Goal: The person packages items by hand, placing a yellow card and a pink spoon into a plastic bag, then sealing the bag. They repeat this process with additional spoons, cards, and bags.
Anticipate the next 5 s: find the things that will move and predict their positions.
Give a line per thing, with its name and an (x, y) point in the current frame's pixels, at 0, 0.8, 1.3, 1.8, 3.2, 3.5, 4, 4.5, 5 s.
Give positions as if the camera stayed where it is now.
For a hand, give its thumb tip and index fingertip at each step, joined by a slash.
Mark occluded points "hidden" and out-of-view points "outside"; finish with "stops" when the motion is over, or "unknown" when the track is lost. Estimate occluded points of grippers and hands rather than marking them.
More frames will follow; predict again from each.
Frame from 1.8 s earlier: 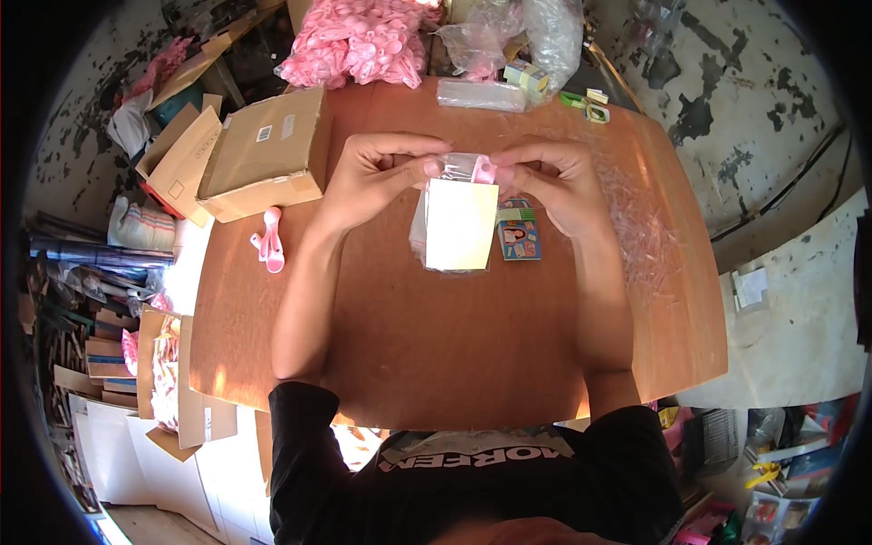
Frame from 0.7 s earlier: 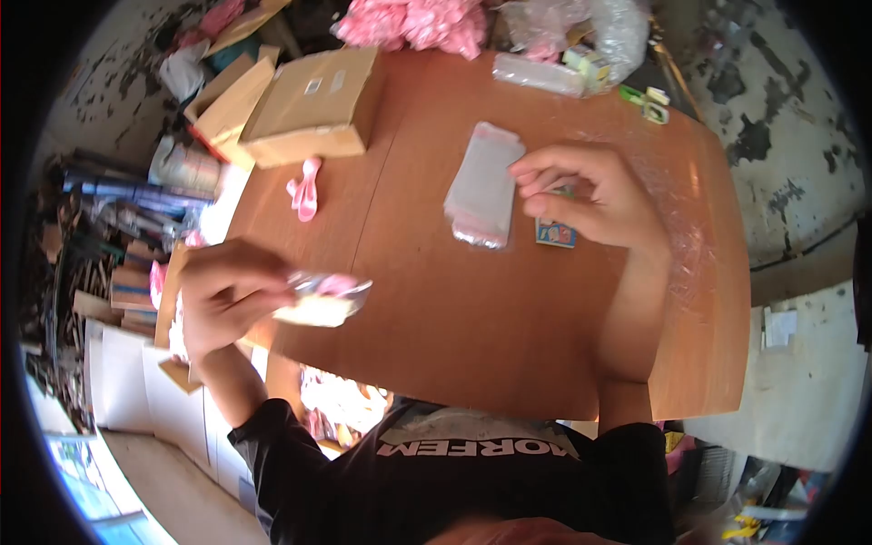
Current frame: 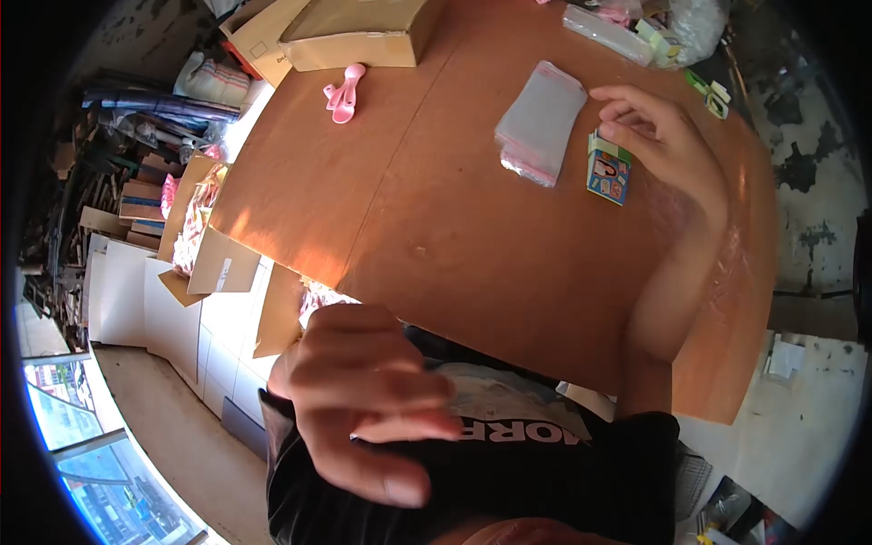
clear plastic bag: (542, 121) (541, 117) (551, 107) (549, 52) (579, 98) (560, 120) (546, 21) (541, 29) (561, 48)
yellow card with printed front: (608, 169) (608, 169) (608, 169) (606, 157) (571, 102) (536, 122) (511, 40) (506, 46) (534, 63)
pink plastic spoon: (345, 84) (345, 84) (345, 84) (345, 84) (345, 84) (345, 84) (345, 84) (386, 87) (718, 55)
left hand: (449, 420)/(427, 414) (558, 428)/(551, 393) (563, 87)/(591, 69) (564, 45)/(569, 30) (604, 89)/(615, 85) (611, 103)/(627, 78) (542, 17)/outside (543, 19)/outside (574, 54)/(576, 28)
right hand: (606, 128)/(597, 99) (546, 135)/(545, 132) (578, 98)/(577, 95) (612, 200)/(611, 164) (620, 94)/(619, 78) (596, 121)/(589, 105) (446, 88)/(438, 64) (379, 116)/(359, 103) (753, 68)/(762, 62)

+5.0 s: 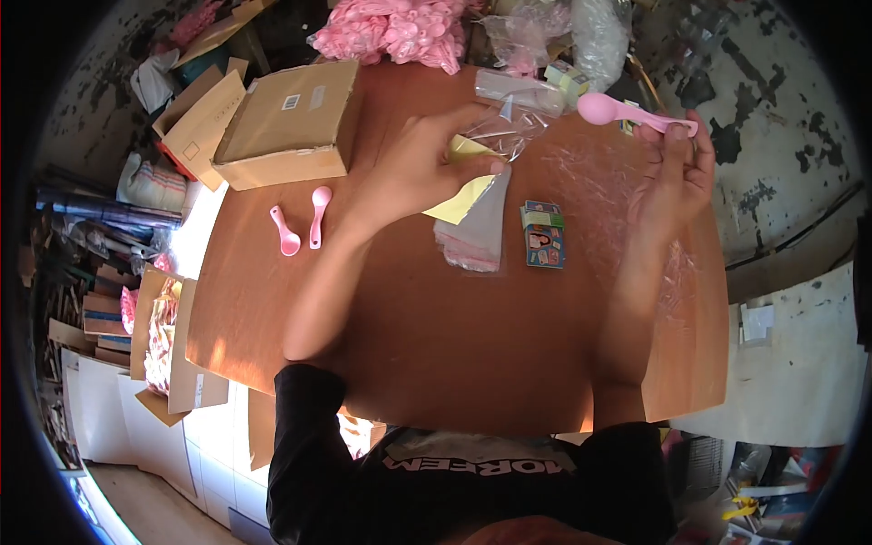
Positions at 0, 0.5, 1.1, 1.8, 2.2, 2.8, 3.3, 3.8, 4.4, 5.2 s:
clear plastic bag: (484, 157) (506, 182) (527, 187) (499, 233) (500, 243) (518, 241) (512, 200) (544, 183) (534, 192) (544, 219)
yellow card with printed front: (462, 184) (492, 200) (527, 200) (476, 252) (482, 268) (497, 268) (502, 229) (538, 204) (534, 216) (549, 238)
pink plastic spoon: (631, 114) (585, 131) (534, 162) (514, 218) (518, 225) (531, 229) (522, 190) (555, 174) (519, 162) (526, 179)
left hand: (498, 168)/(495, 135) (520, 193)/(524, 146) (541, 178)/(544, 141) (531, 197)/(546, 186) (534, 196)/(543, 188) (540, 211)/(557, 198) (529, 154)/(536, 153) (533, 166)/(525, 111) (539, 171)/(546, 140) (515, 171)/(534, 170)
right hand: (668, 126)/(676, 111) (623, 127)/(634, 109) (550, 153)/(546, 144) (559, 185)/(563, 183) (579, 200)/(580, 190) (600, 197)/(602, 190) (633, 192)/(642, 176) (570, 145)/(568, 140) (563, 159)/(557, 149) (588, 194)/(584, 182)

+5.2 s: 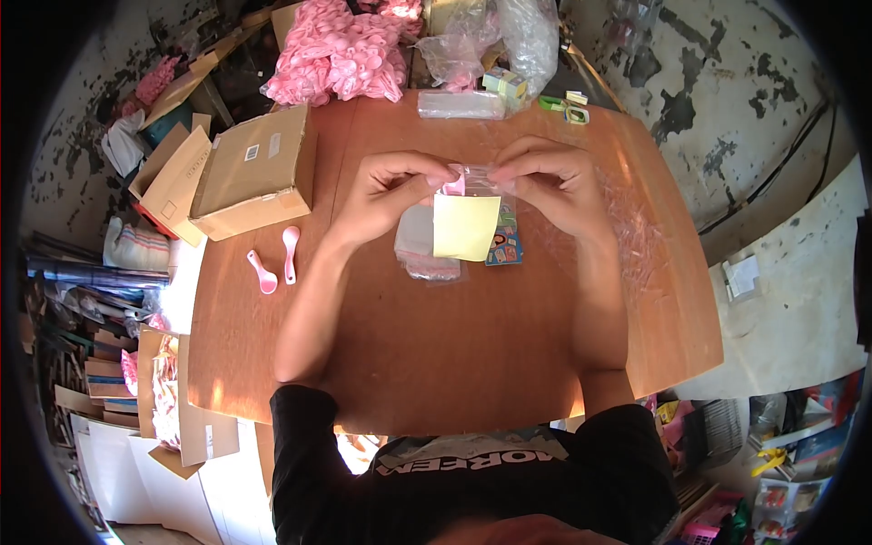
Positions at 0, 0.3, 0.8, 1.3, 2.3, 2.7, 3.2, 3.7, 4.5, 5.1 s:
clear plastic bag: (466, 214) (468, 220) (222, 422) hidden hidden hidden hidden hidden hidden hidden
clear plastic bag: (421, 243) (421, 243) (421, 243) (423, 226) (416, 218) (416, 213) (421, 248) (421, 252) (421, 256) (433, 248)
yellow card with printed front: (505, 238) (505, 238) (505, 238) (505, 238) (481, 235) (483, 239) (464, 213) (491, 219) (476, 222) (432, 254)
left hand: (433, 178)/(451, 174) (444, 197)/(450, 181) (214, 425)/(201, 419) (328, 429)/(331, 419) (404, 197)/(407, 189) (415, 197)/(412, 177) (449, 236)/(452, 213) (441, 233)/(444, 208) stops
right hand: (503, 183)/(494, 173) (502, 202)/(496, 178) (475, 195)/(466, 172) (427, 237)/(425, 233) (486, 256)/(482, 238) (511, 239)/(510, 228) (500, 184)/(504, 179) (527, 208)/(535, 203) (512, 196)/(515, 192) (516, 196)/(519, 193)

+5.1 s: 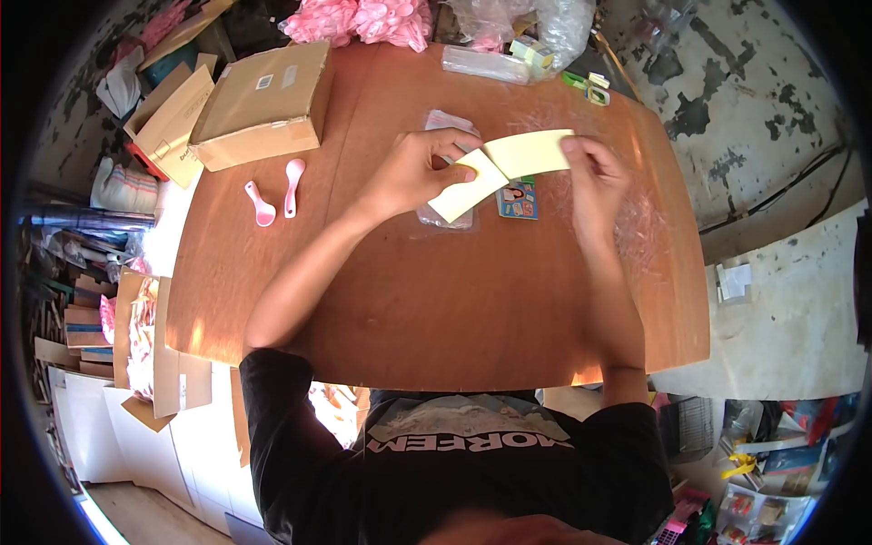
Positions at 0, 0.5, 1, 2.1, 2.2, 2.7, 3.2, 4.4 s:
clear plastic bag: (462, 185) (470, 185) (460, 201) (294, 310) (275, 309) (269, 315) (338, 276) (474, 226)
yellow card with printed front: (467, 187) (468, 189) (450, 213) (263, 312) (249, 318) (236, 328) (303, 285) hidden
pink plastic spoon: (293, 187) (293, 187) (293, 187) (293, 187) (293, 187) (294, 184) (462, 259) (492, 223)
yellow card with printed front: (530, 153) (513, 194) stops
left hand: (472, 174)/(477, 145) (480, 177)/(486, 151) (486, 176)/(497, 162) (254, 287)/(258, 274) (238, 295)/(243, 281) (226, 306)/(225, 294) (295, 258)/(299, 253) (357, 260)/(367, 244)
right hand: (554, 147)/(555, 146) (511, 183)/(511, 170) (484, 203)/(483, 186) (347, 299)/(324, 301) (322, 265)/(304, 263) (298, 206)/(298, 196) (491, 255)/(487, 254) (522, 224)/(532, 202)

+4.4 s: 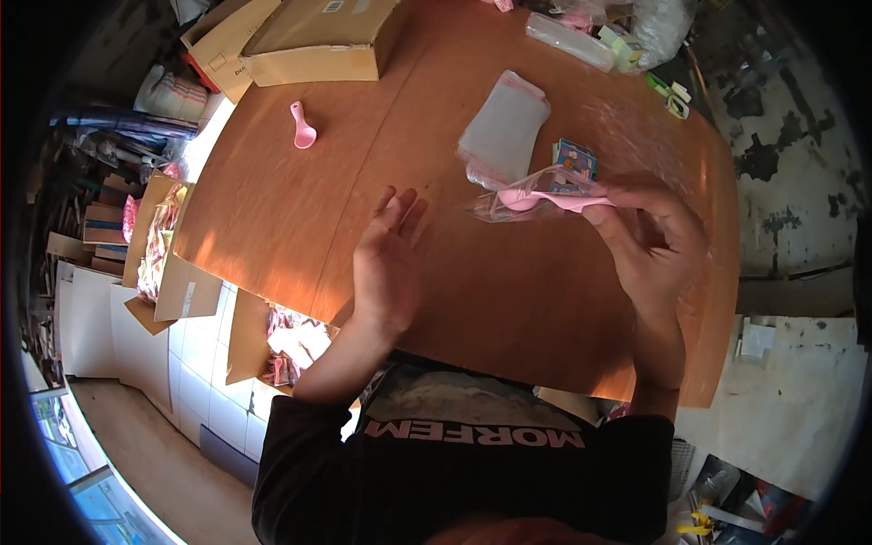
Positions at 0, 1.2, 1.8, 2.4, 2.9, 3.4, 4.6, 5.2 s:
clear plastic bag: (531, 198) (564, 177) (578, 183) (588, 173) (563, 120) (547, 128) (563, 112) (566, 101)
yellow card with printed front: hidden (547, 206) (552, 197) (572, 186) (550, 139) (536, 143) (556, 124) (559, 118)
pink plastic spoon: (549, 200) (567, 182) (565, 193) (581, 194) (568, 130) (563, 131) (586, 109) (575, 92)
left hand: (389, 203)/(405, 188) (580, 133)/(588, 124) (586, 157)/(596, 147) (576, 155)/(607, 145) (566, 89)/(580, 83) (553, 84)/(569, 75) (574, 133)/(582, 67) (546, 57)/(554, 56)
right hand: (585, 212)/(604, 190) (610, 126)/(610, 118) (622, 150)/(630, 142) (708, 156)/(688, 144) (682, 152)/(681, 151) (764, 494)/(695, 483) (625, 80)/(625, 73) (603, 82)/(593, 73)

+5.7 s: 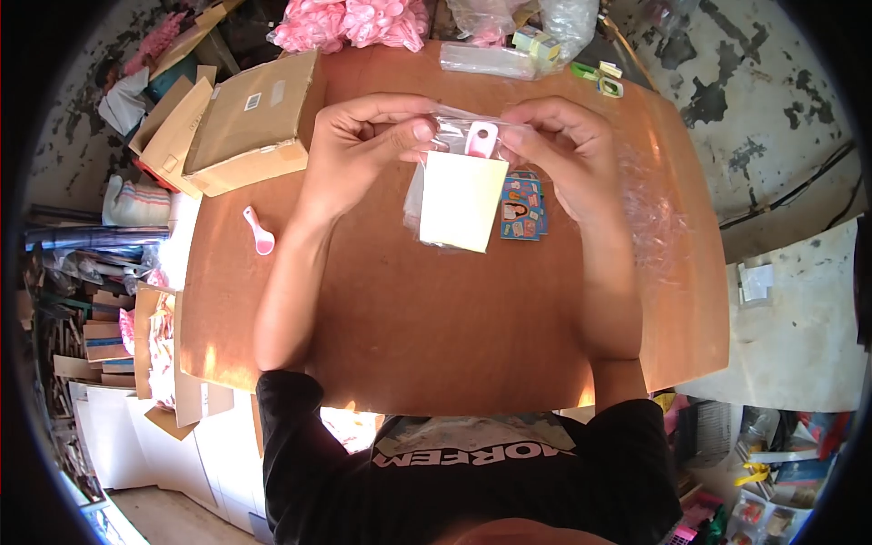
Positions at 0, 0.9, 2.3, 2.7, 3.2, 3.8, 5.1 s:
yellow card with printed front: (520, 207) (520, 207) (520, 207) (520, 207) (520, 207) (520, 201) (452, 202)
clear plastic bag: (414, 204) (414, 204) (438, 187) (440, 197) (436, 195) (432, 160) (451, 193)
left hand: (421, 126)/(431, 104) (417, 143)/(421, 122) outside (422, 218)/(428, 193) (432, 194)/(442, 158) (430, 135)/(425, 105) (469, 176)/(471, 136)
right hand: (510, 130)/(502, 120) (485, 171)/(487, 142) (454, 207)/(454, 201) (461, 191)/(459, 187) (460, 179)/(461, 177) (525, 231)/(527, 222) (480, 182)/(466, 169)

